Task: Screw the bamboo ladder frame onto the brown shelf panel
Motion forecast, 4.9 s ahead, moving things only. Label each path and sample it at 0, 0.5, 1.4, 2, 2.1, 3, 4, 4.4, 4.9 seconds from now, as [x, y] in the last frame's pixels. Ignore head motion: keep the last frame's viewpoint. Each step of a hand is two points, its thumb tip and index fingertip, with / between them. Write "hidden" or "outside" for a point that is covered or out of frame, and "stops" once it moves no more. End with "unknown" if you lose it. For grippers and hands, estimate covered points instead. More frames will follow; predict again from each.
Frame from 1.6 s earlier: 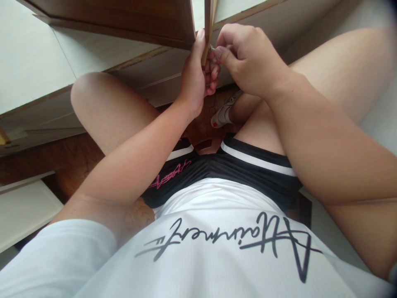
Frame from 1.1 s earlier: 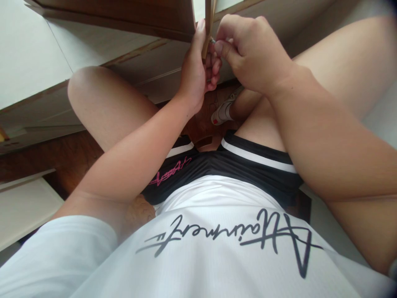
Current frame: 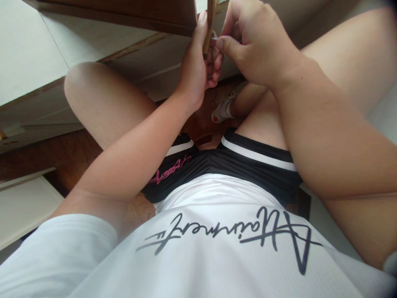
silver hex key: [216, 39] [217, 39] [218, 36] [217, 35] [218, 35] [216, 36] [227, 31] [225, 27] [223, 31]
left hand: outside/[220, 54] [207, 10]/[219, 47] outside/[220, 48] [203, 12]/[222, 47] [204, 13]/[222, 51] [203, 13]/[221, 61] [202, 12]/[218, 46] [204, 15]/[218, 51] [203, 12]/[218, 48]
right hand: [225, 45]/[222, 43] [226, 45]/[226, 44] [227, 42]/[227, 43] [222, 42]/[221, 40] [222, 41]/[222, 41] [216, 39]/[222, 50] [227, 5]/[238, 46] [231, 21]/[230, 51] [229, 32]/[225, 52]

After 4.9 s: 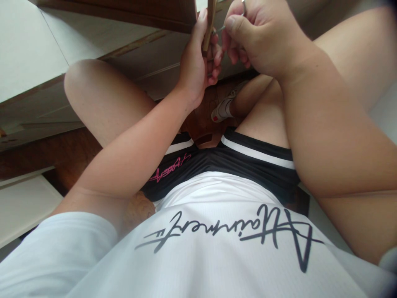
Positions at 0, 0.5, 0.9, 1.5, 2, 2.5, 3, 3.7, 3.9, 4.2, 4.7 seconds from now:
silver hex key: [223, 28] [220, 34] [219, 35] [220, 35] [222, 32] [221, 32] [220, 30] [219, 32] [217, 30] [217, 31] [230, 35]
left hand: [204, 9]/[218, 46] [203, 8]/[218, 45] [203, 11]/[218, 46] [204, 7]/[221, 50] [205, 10]/[225, 45] [205, 7]/[223, 45] [204, 4]/[220, 48] [204, 7]/[219, 47] [202, 5]/[220, 49] [201, 8]/[224, 51] [204, 10]/[227, 22]
right hand: [229, 30]/[226, 49] [227, 43]/[230, 63] [224, 45]/[225, 61] [223, 40]/[231, 62] [228, 38]/[244, 56] [223, 36]/[221, 60] [226, 37]/[243, 49] [225, 34]/[234, 59] [219, 29]/[231, 50] [221, 24]/[236, 50] outside/[223, 42]

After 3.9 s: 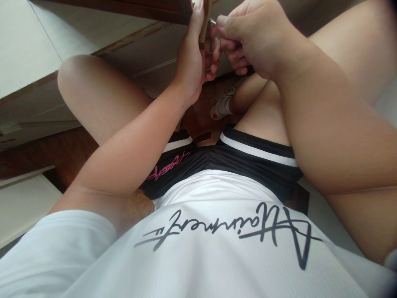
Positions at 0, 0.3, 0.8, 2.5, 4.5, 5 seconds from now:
silver hex key: [214, 22] [214, 23] [228, 27] hidden [216, 6] [218, 11]
bamboo ladder frame: [206, 17] [206, 18] [208, 16] [205, 18] [199, 9] [199, 9]
left hand: outside/[218, 42] outside/[222, 45] [200, 1]/[224, 14] outside/[222, 29] unknown
right hand: [217, 21]/[229, 43] [218, 16]/[234, 43] outside/[221, 35] unknown

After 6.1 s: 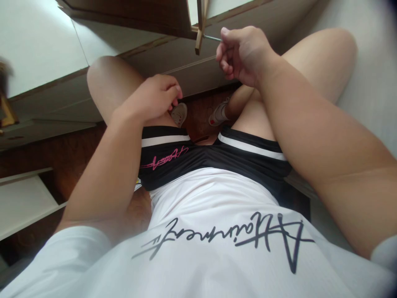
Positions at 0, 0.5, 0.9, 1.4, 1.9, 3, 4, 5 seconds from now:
bamboo ladder frame: [202, 23] [202, 23] [202, 23] [202, 23] [202, 23] [202, 23] [198, 34] [198, 34]
left hand: [181, 89]/[182, 100] [201, 110]/[198, 111] [216, 121]/[212, 121] [221, 113]/[216, 114] [219, 115]/[214, 116] [208, 85]/[204, 93] [200, 19]/[207, 41] [200, 20]/[208, 38]
right hand: [223, 30]/[218, 59] [218, 34]/[222, 59] [223, 36]/[224, 62] [227, 37]/[227, 62] [226, 31]/[225, 61] [218, 38]/[215, 54] [222, 25]/[220, 57] [219, 21]/[219, 57]

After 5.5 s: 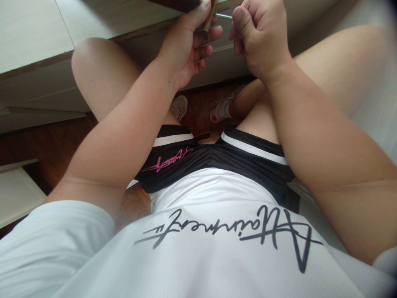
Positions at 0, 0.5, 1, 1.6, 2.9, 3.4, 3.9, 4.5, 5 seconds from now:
right hand: [233, 1]/[231, 40] [236, 2]/[230, 47] outside/[236, 44] [232, 4]/[229, 41] [231, 6]/[230, 45] [227, 17]/[229, 51] [228, 5]/[230, 50] stops

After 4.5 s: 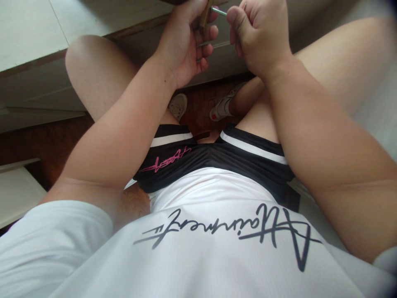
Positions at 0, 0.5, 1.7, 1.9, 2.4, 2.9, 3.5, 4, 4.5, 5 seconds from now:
right hand: [226, 1]/[229, 45] outside/[230, 46] outside/[230, 42] outside/[233, 39] outside/[226, 41] outside/[234, 41] outside/[230, 45] outside/[236, 39] outside/[233, 44] outside/[238, 39]

